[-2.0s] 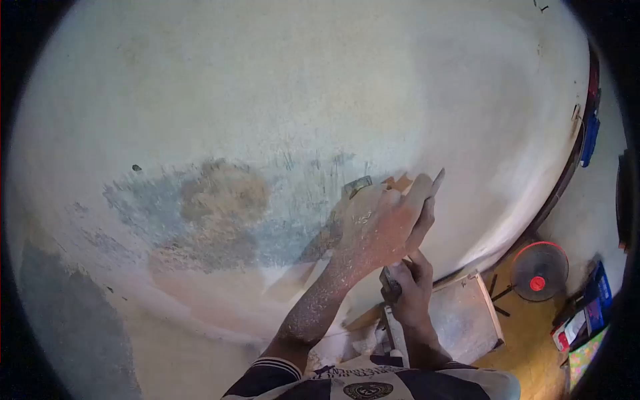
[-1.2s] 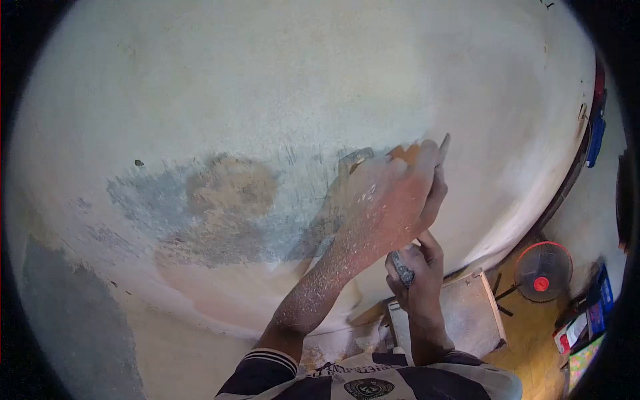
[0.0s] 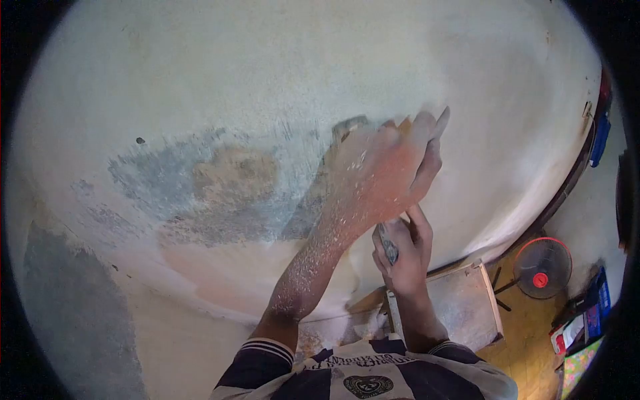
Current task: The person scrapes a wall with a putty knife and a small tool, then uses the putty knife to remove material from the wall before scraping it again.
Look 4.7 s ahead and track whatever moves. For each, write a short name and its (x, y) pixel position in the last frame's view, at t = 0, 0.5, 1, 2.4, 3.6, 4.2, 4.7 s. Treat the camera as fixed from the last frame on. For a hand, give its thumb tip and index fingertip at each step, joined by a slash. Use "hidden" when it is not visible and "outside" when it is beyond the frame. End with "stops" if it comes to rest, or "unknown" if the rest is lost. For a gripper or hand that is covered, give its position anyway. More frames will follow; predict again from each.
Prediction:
metal putty knife: (372, 197) (369, 197) (371, 209) (381, 247) (382, 251) (391, 222) (381, 238)
folded piece of sandpaper: (441, 123) (434, 127) (436, 147) (408, 286) (416, 223) (437, 246) (419, 210)
left hand: (426, 146)/(416, 134) (416, 153)/(413, 126) (417, 166)/(415, 141) (407, 293)/(405, 277) (413, 244)/(404, 235) (434, 254)/(429, 236) (410, 231)/(401, 218)
right hand: (388, 218)/(385, 189) (385, 214)/(375, 197) (388, 226)/(380, 207) (386, 280)/(387, 265) (388, 274)/(393, 259) (415, 247)/(401, 231) (379, 261)/(388, 246)

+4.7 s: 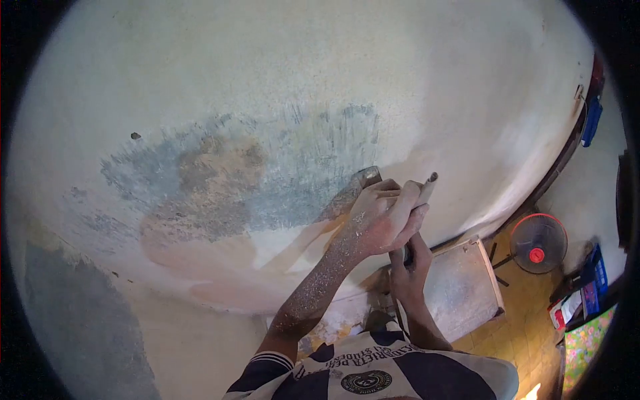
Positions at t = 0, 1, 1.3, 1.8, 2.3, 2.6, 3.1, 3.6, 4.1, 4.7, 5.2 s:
metal putty knife: (390, 218) (393, 211) (394, 208) (391, 218) (395, 217) (393, 218) (396, 213) (401, 208) (402, 208) (406, 208) (405, 198)
folded piece of sandpaper: (427, 189) (430, 174) (433, 172) (421, 184) (425, 182) (423, 185) (433, 174) (440, 173) (440, 172) (441, 168) (448, 153)
left hand: (419, 209)/(410, 197) (420, 195)/(412, 185) (423, 190)/(414, 185) (417, 199)/(410, 190) (422, 195)/(412, 190) (421, 196)/(411, 193) (423, 187)/(421, 174) (428, 190)/(430, 172) (428, 188)/(426, 173) (435, 184)/(434, 168) (435, 177)/(436, 155)
right hand: (389, 241)/(396, 226) (392, 237)/(393, 230) (394, 234)/(394, 228) (390, 239)/(391, 232) (393, 237)/(394, 227) (394, 241)/(394, 232) (396, 233)/(395, 228) (401, 237)/(398, 228) (402, 232)/(399, 223) (407, 233)/(404, 223) (408, 227)/(402, 218)

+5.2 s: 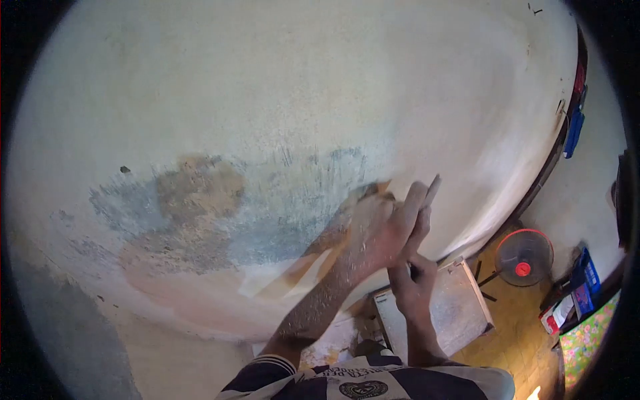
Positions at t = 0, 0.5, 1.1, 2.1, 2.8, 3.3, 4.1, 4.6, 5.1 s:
folded piece of sandpaper: (432, 189) (429, 190) (421, 198) (430, 198) (427, 195) (430, 189) (430, 185) (436, 174) (433, 179)
left hand: (419, 212)/(420, 191) (416, 211)/(415, 197) (412, 218)/(407, 205) (410, 217)/(418, 191) (413, 216)/(413, 190) (413, 212)/(413, 185) (415, 210)/(417, 176) (422, 201)/(417, 171) (416, 202)/(412, 181)
right hand: (394, 260)/(387, 251) (388, 262)/(384, 254) (386, 264)/(381, 254) (384, 264)/(381, 251) (390, 261)/(381, 255) (388, 257)/(379, 254) (386, 257)/(380, 245) (389, 254)/(381, 251) (384, 250)/(380, 237)

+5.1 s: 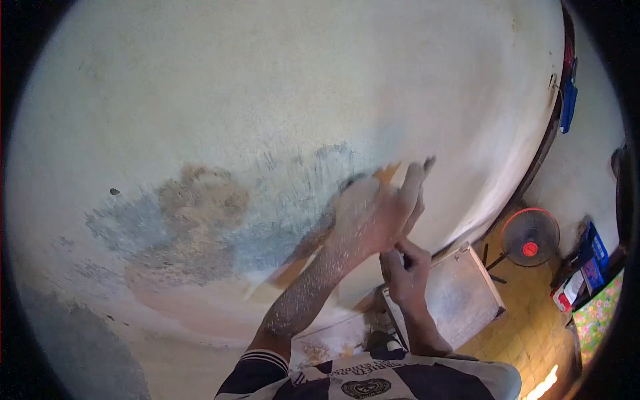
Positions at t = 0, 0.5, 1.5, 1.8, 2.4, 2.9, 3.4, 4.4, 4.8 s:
metal putty knife: (382, 223) (380, 226) (382, 214) (382, 206) (385, 206) (383, 199) (382, 201) (352, 276) (398, 248)
folded piece of sandpaper: (427, 168) (422, 174) (433, 159) (437, 153) (432, 148) (435, 141) (435, 151) (310, 292) (352, 297)
left hand: (412, 193)/(405, 172) (409, 199)/(406, 169) (414, 196)/(409, 166) (416, 191)/(411, 159) (409, 190)/(404, 154) (415, 186)/(408, 151) (416, 180)/(413, 148) (319, 299)/(324, 287) (359, 303)/(362, 290)
right hand: (383, 246)/(378, 233) (386, 245)/(378, 250) (389, 236)/(384, 251) (391, 234)/(381, 243) (390, 234)/(380, 232) (391, 227)/(378, 232) (387, 224)/(385, 242) (364, 298)/(362, 272) (409, 273)/(415, 249)

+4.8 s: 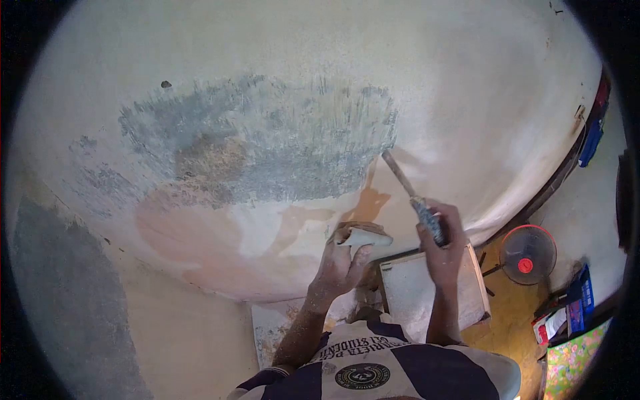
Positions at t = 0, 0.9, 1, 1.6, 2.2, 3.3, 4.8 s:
metal putty knife: (415, 200) (452, 157) (410, 148) (417, 161) (419, 154) (415, 157) (417, 169)
folded piece of sandpaper: (364, 238) (381, 227) (381, 228) (384, 230) (390, 225) stops
left hand: (370, 245)/(375, 233) (383, 238)/(375, 196) (382, 243)/(374, 199) (384, 242)/(390, 219) (389, 236)/(395, 218) (387, 236)/(393, 222) (390, 238)/(394, 228)
right hand: (420, 227)/(430, 204) (500, 170)/(486, 175) (431, 128)/(430, 134) (433, 166)/(436, 171) (441, 156)/(425, 170) (437, 176)/(433, 189) (424, 174)/(420, 188)

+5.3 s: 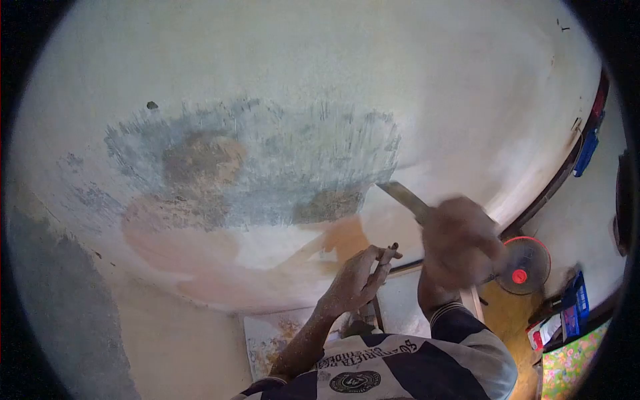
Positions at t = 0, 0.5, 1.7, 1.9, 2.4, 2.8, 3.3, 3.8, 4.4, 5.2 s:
metal putty knife: (427, 217) (427, 219) (412, 203) (405, 199) (413, 203) (415, 206) (406, 198) (399, 198) (412, 221) (419, 226)
left hand: (387, 265)/(389, 255) (385, 264)/(386, 255) (387, 267)/(385, 262) (384, 264)/(385, 256) (383, 265)/(383, 259) (383, 264)/(384, 258) (383, 267)/(383, 262) (383, 264)/(381, 257) (380, 264)/(378, 258) (381, 264)/(375, 260)
right hand: (477, 192)/(470, 209) (458, 224)/(452, 232) (434, 248)/(427, 246) (431, 223)/(421, 229) (413, 218)/(420, 230) (448, 250)/(440, 244) (421, 212)/(425, 228) (420, 231)/(414, 232) (419, 243)/(416, 247) (381, 218)/(398, 222)

